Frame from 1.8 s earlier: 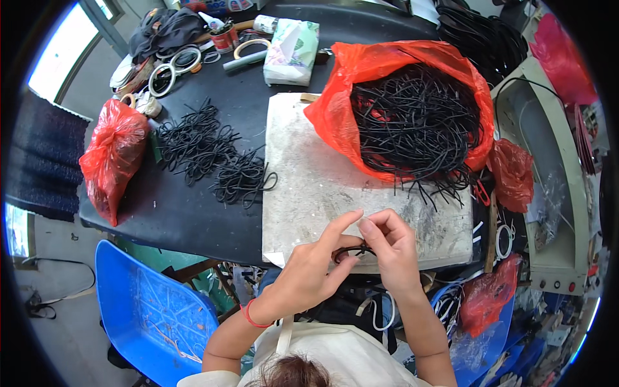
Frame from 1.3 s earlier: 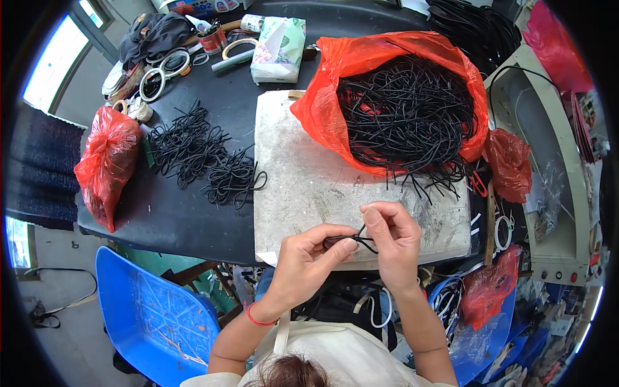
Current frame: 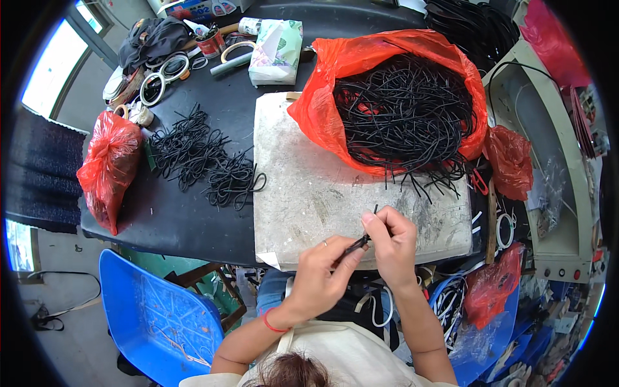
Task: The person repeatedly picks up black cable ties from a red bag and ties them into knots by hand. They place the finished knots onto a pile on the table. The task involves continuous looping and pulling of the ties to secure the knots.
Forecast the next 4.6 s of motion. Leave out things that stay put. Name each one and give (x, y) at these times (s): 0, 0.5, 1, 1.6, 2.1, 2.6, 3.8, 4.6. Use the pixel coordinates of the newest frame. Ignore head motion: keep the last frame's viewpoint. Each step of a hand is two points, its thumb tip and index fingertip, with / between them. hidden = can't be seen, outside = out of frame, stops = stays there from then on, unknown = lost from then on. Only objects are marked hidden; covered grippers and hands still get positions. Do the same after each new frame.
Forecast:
black cord tie: (362, 241) (350, 231) (345, 225) (346, 234) (350, 244) (351, 237) (349, 222) (356, 238)
left hand: (358, 253)/(359, 247) (342, 239)/(345, 237) (336, 227)/(343, 230) (348, 234)/(355, 240) (352, 242)/(358, 245) (348, 244)/(351, 242) (334, 224)/(345, 229) (353, 245)/(354, 235)
right hand: (366, 215)/(373, 236) (358, 231)/(358, 229) (354, 235)/(349, 229) (358, 220)/(350, 218) (366, 209)/(352, 222) (357, 227)/(362, 235) (365, 217)/(356, 219) (361, 215)/(363, 225)

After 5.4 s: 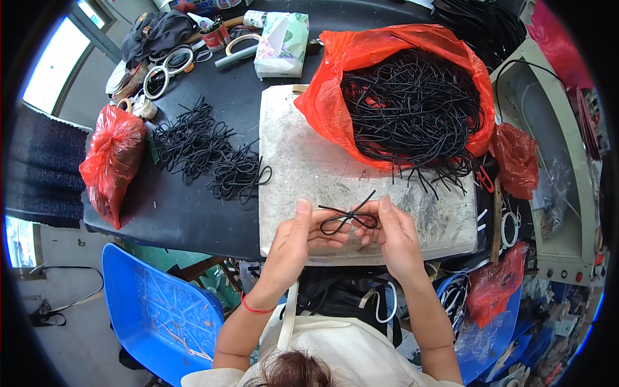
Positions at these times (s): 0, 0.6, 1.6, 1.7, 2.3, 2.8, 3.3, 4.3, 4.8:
black cord tie: (349, 216) (339, 210) (350, 235) (342, 225) (347, 218) (346, 219) (341, 234) hidden hidden
black cord tie: hidden hidden hidden hidden hidden hidden hidden (381, 199) (342, 208)
left hand: (301, 199)/(341, 215) (331, 212)/(338, 207) (350, 240)/(356, 241) (343, 230)/(348, 228) (339, 225)/(338, 221) (342, 226)/(343, 223) (325, 234)/(330, 223) (358, 233)/(363, 231) (343, 216)/(352, 214)
right hand: (386, 197)/(356, 212) (355, 223)/(351, 217) (362, 214)/(349, 219) (367, 207)/(353, 207) (355, 229)/(349, 222) (360, 218)/(355, 210) (359, 215)/(363, 216) (398, 204)/(407, 193) (363, 225)/(357, 209)

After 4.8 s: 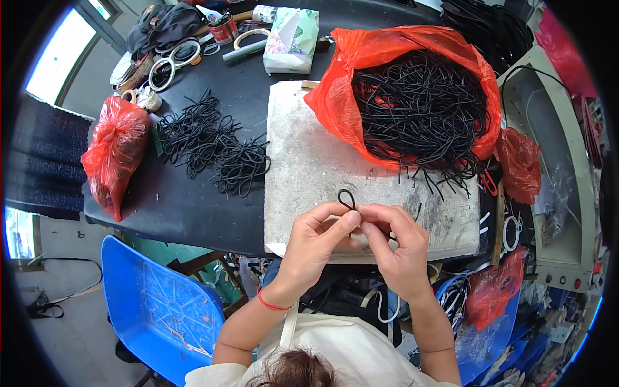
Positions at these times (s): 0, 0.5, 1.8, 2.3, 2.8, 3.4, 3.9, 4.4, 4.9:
black cord tie: (350, 205) (354, 216) (359, 232) (342, 216) (349, 211) (351, 215) (354, 215) (359, 237) (363, 232)
left hand: (352, 213)/(359, 212) (351, 222)/(359, 225) (356, 236)/(361, 234) (339, 216)/(348, 217) (343, 223)/(343, 225) (342, 227)/(348, 212) (343, 225)/(345, 209) (349, 248)/(342, 215) (355, 246)/(355, 232)
right hand: (370, 223)/(365, 207) (371, 229)/(368, 213) (370, 210)/(371, 207) (370, 232)/(369, 222) (379, 232)/(378, 219) (362, 245)/(356, 232) (356, 229)/(358, 227) (363, 213)/(362, 215) (377, 200)/(373, 210)

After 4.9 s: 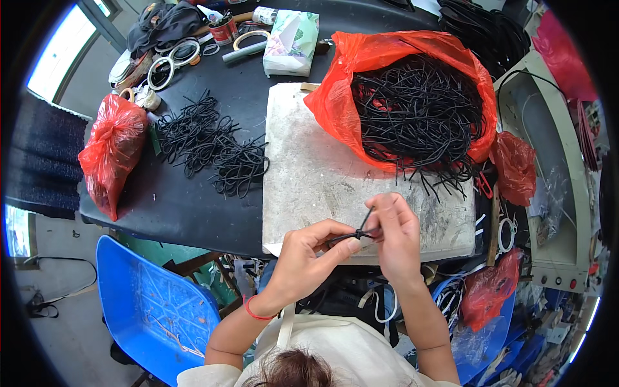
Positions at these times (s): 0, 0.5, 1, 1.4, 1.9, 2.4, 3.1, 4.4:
black cord tie: (360, 233) (358, 237) (364, 240) (358, 227) (351, 221) (336, 209) (359, 239) (362, 223)
left hand: (352, 247)/(352, 233) (353, 247)/(352, 240) (356, 254)/(358, 244) (350, 234)/(353, 228) (347, 223)/(350, 230) (343, 211)/(354, 205) (358, 239)/(366, 245) (353, 225)/(354, 221)
right hand: (374, 201)/(370, 211) (359, 219)/(363, 232) (367, 209)/(375, 234) (368, 224)/(365, 226) (357, 232)/(353, 226) (383, 215)/(378, 210) (365, 207)/(353, 227) (370, 221)/(368, 229)

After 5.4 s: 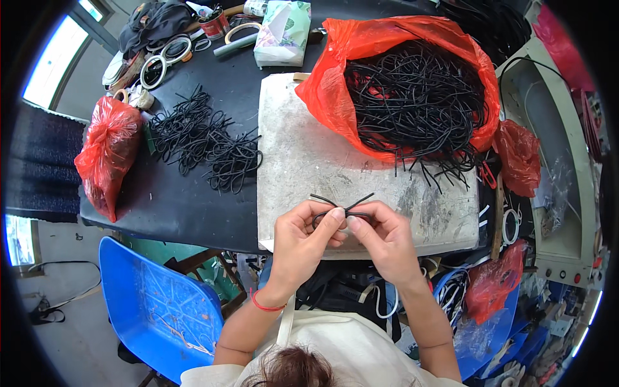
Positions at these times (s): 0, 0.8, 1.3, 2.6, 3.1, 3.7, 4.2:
black cord tie: (345, 211) (255, 163) stops
black cord tie: hidden (389, 180) (366, 217) (337, 208) (337, 211) (344, 210) (343, 207)
left hand: (338, 212)/(340, 213) (354, 203)/(363, 193) (341, 231)/(344, 224) (334, 212)/(341, 212) (335, 213)/(340, 216) (334, 216)/(343, 205) (333, 215)/(336, 200)
right hand: (351, 222)/(348, 214) (402, 190)/(401, 181) (391, 211)/(393, 201) (354, 216)/(351, 205) (353, 215)/(352, 206) (357, 223)/(352, 212) (349, 223)/(349, 220)

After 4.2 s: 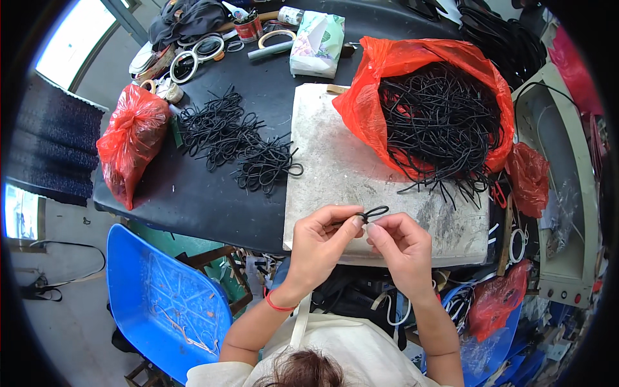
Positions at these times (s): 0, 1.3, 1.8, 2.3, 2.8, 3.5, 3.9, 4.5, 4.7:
black cord tie: (368, 215) (363, 227) (373, 231) (375, 234) (381, 231) (371, 225) (381, 235) (377, 209) (374, 223)
left hand: (358, 222)/(361, 208) (360, 233)/(354, 211) (373, 240)/(372, 231) (373, 242)/(377, 238) (373, 242)/(377, 234) (367, 231)/(370, 234) (376, 242)/(380, 241) (378, 217)/(382, 208) (376, 222)/(384, 222)
right hand: (373, 231)/(372, 228) (369, 223)/(374, 220) (386, 205)/(385, 211) (381, 213)/(383, 228) (383, 206)/(388, 224) (381, 234)/(377, 226) (386, 218)/(390, 235) (397, 206)/(396, 215) (388, 210)/(382, 204)

